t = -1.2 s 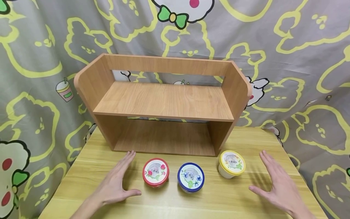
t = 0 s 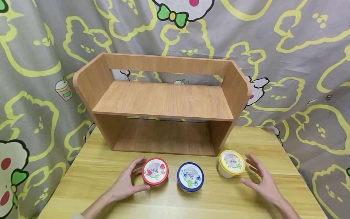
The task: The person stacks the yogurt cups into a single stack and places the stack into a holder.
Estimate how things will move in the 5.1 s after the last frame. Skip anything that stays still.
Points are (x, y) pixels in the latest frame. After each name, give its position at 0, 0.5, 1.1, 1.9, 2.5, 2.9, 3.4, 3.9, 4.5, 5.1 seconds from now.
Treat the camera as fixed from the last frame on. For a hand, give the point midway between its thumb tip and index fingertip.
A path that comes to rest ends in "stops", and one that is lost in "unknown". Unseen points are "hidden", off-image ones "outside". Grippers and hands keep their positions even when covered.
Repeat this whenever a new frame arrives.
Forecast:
yogurt cup with yellow lid: (231, 164) (231, 164) (231, 164) (230, 163) (230, 163) (228, 161) (221, 155) (212, 151) (198, 150) (181, 152)
right hand: (247, 168) (243, 168) (239, 167) (237, 166) (237, 166) (236, 164) (229, 158) (219, 153) (204, 152) (187, 153)

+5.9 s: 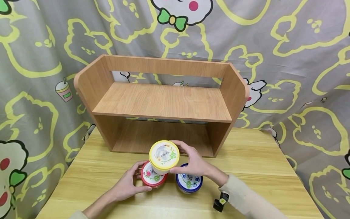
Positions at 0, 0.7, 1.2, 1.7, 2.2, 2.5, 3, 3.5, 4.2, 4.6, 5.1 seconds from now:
yogurt cup with yellow lid: (164, 157) (158, 162) (155, 165) stops
right hand: (169, 157) (162, 161) (160, 164) (159, 163) (161, 163) (169, 162) (182, 160) (195, 159) (199, 173) (198, 178) (194, 179)

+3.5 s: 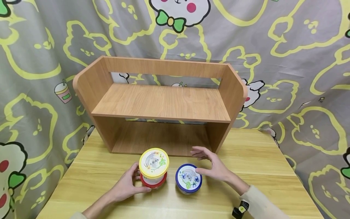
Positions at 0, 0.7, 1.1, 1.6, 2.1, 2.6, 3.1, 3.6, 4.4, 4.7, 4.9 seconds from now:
yogurt cup with blue lid: (189, 179) (189, 179) (189, 179) (189, 180) (189, 180) (189, 180) (189, 177) (191, 169) (191, 158) (190, 152) (189, 150)
right hand: (194, 160) (199, 173) (197, 178) (194, 180) (192, 180) (191, 180) (193, 177) (195, 168) (195, 157) (193, 152) (192, 149)

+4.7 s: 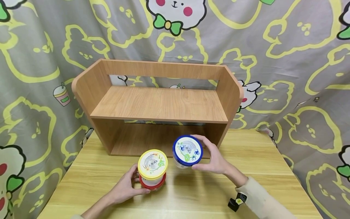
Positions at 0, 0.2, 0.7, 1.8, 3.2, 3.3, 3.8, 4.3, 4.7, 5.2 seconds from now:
yogurt cup with blue lid: (188, 152) (186, 150) (182, 144) (163, 147) (156, 151) stops
right hand: (191, 152) (190, 150) (185, 144) (168, 144) (160, 150) (159, 150) (158, 149) stops

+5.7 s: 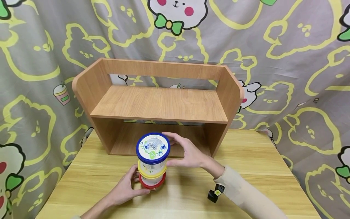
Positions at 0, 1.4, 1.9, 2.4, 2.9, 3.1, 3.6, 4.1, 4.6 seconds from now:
right hand: (163, 149) (208, 151) (224, 150) (226, 147) (224, 145) (222, 144) stops

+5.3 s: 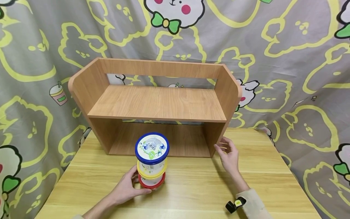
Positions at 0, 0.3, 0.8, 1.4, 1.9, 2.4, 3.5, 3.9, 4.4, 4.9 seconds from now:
yogurt cup with red lid: (151, 184) (152, 184) (149, 178) (147, 169) (145, 160) (142, 149) (140, 124) (139, 118) (138, 110) (141, 106)
yogurt cup with yellow lid: (152, 176) (152, 176) (149, 169) (145, 159) (142, 148) (139, 135) (136, 103) (134, 94) (134, 85) (139, 82)
yogurt cup with blue lid: (152, 152) (151, 152) (147, 145) (141, 133) (138, 120) (133, 105) (129, 65) (127, 56) (128, 50) (136, 47)
left hand: (149, 178) (149, 178) (147, 173) (143, 163) (140, 154) (137, 143) (135, 115) (133, 108) (133, 100) (135, 96)

